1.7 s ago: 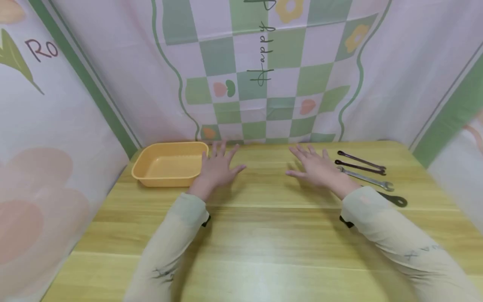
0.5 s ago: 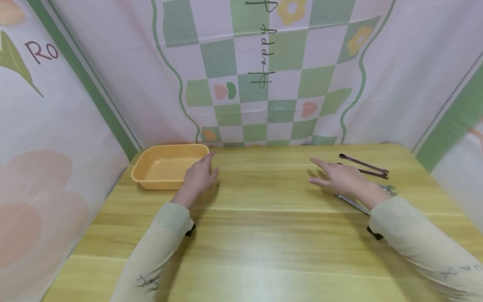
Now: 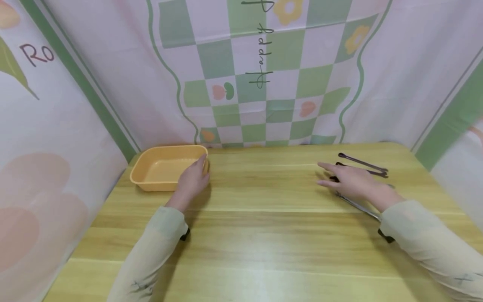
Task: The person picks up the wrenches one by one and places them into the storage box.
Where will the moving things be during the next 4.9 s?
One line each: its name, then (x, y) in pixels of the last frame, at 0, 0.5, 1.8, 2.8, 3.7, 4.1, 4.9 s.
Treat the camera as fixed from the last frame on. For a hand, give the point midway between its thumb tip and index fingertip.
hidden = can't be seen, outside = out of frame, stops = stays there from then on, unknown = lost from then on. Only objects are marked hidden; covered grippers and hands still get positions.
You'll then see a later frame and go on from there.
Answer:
orange plastic storage box: (169, 168) (170, 168) (171, 168) (178, 169) (188, 170) (193, 171) (202, 171)
left hand: (217, 163) (214, 166) (217, 167) (224, 168) (236, 170) (243, 171) (251, 172)
right hand: (328, 173) (343, 178) (360, 185) stops

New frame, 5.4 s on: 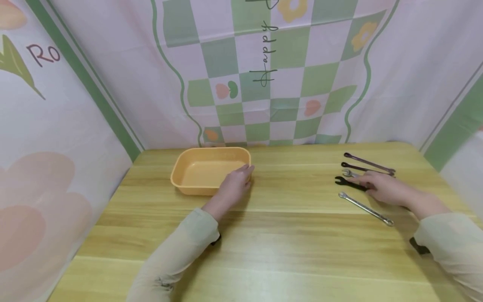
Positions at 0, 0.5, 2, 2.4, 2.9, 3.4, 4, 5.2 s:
orange plastic storage box: (211, 170) (219, 171) (236, 171) (241, 171) (245, 171) (250, 171) (255, 172) (259, 174)
left hand: (262, 173) (271, 173) (287, 174) (291, 175) (294, 174) (299, 174) (305, 174) (316, 178)

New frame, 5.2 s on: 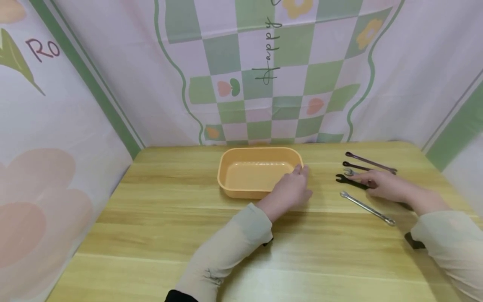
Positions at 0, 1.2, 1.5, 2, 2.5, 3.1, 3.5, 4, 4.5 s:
large black wrench: (369, 188) (369, 188) (370, 187) (369, 180) (361, 173) (342, 164) (328, 162) (307, 160) (287, 160)
left hand: (318, 177) (268, 161) (255, 164) (239, 163) (238, 168) (239, 171) stops
right hand: (367, 184) (367, 186) (368, 185) (365, 176) (356, 172) (337, 162) (323, 160) (303, 158) (284, 158)

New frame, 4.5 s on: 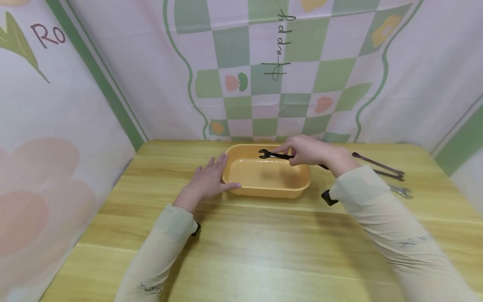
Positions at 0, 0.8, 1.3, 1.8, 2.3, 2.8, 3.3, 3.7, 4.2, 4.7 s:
large black wrench: (294, 159) (273, 166) (267, 170) (264, 176) (263, 180) (263, 182) stops
right hand: (291, 156) (272, 165) (266, 170) (262, 177) (260, 181) stops

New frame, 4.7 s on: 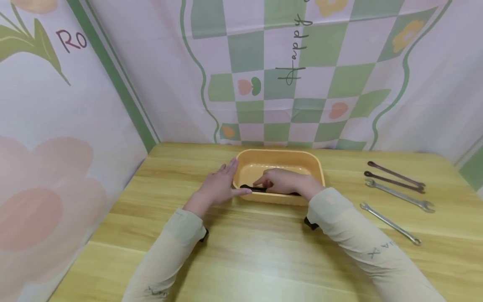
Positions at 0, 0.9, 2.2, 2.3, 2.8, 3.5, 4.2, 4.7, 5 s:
right hand: (270, 188) (273, 183) (302, 169) (305, 168) (323, 171) (349, 180) (367, 194) (378, 205) (382, 210)

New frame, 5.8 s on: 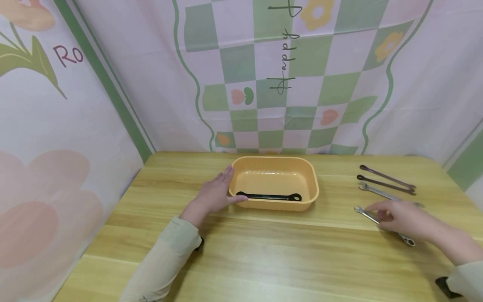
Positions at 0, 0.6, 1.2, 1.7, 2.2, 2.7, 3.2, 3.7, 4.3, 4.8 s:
slim silver combination wrench: (384, 226) (384, 226) (384, 224) (384, 222) (386, 218) (383, 207) (378, 194) (370, 188) (353, 177) (338, 174)
right hand: (381, 218) (383, 218) (383, 219) (386, 223) (385, 218) (378, 205) (371, 193) (365, 188) (350, 176) (334, 175)

